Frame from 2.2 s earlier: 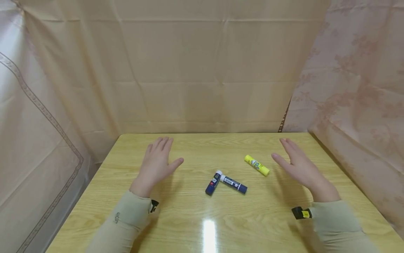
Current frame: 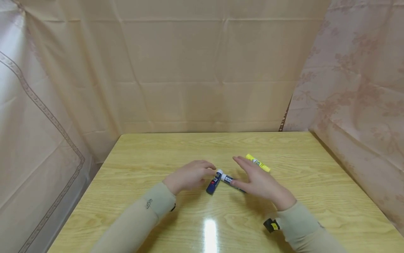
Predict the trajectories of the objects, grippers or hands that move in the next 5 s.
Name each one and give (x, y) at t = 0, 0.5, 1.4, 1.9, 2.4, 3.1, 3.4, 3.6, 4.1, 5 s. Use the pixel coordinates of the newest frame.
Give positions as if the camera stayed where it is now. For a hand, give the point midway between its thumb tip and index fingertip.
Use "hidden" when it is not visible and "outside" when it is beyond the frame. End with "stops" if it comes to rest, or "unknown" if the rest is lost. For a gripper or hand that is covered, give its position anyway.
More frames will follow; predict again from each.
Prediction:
dark blue glue stick: (215, 181) (214, 183) (209, 184) (209, 183) (207, 176) (213, 173) stops
dark blue glue stick cap: (210, 190) (210, 191) (214, 190) (215, 188) (214, 176) (222, 166) (224, 167) stops
left hand: (211, 178) (214, 182) (209, 183) (207, 183) (207, 178) (217, 175) (219, 176) (219, 176) (222, 179) (222, 175)

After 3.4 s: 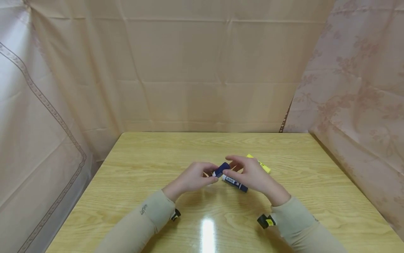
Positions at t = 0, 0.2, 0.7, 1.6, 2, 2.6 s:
right hand: (225, 166) (225, 168) (225, 172) (223, 172) (221, 172) (223, 176)

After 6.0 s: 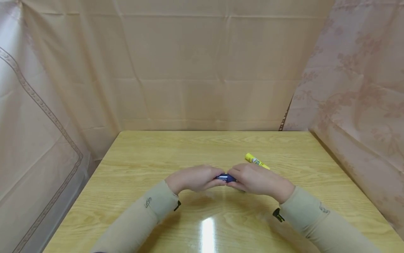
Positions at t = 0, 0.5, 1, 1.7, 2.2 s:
dark blue glue stick: (220, 178) (223, 164) stops
dark blue glue stick cap: (230, 179) (231, 162) stops
left hand: (224, 184) (227, 169) (227, 174) (228, 175) (227, 171)
right hand: (231, 183) (232, 162) stops

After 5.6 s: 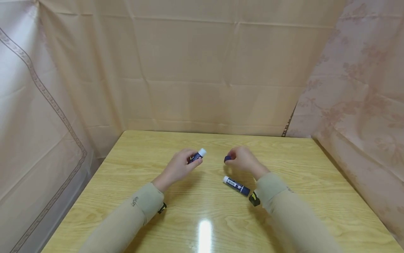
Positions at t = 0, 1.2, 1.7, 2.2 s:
dark blue glue stick: (195, 157) (193, 158) (193, 155) (195, 147)
left hand: (202, 159) (199, 161) (199, 158) (199, 149)
right hand: (227, 161) (223, 167) (226, 160) (230, 150)

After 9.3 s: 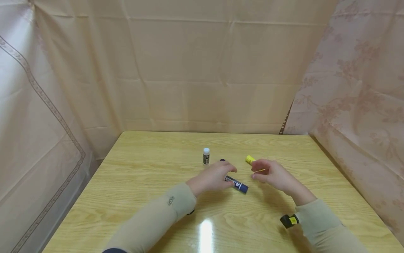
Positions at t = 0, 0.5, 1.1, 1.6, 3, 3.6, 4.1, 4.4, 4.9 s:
dark blue glue stick: (235, 184) (235, 183) (236, 183) (238, 184) (229, 167) (219, 164) (219, 165) stops
left hand: (236, 177) (237, 184) (235, 185) (236, 185) (230, 170) (223, 165) (223, 167) stops
right hand: (252, 170) (252, 174) (254, 181) (254, 182) (257, 174) (256, 172) (251, 170) (245, 168) (234, 169)

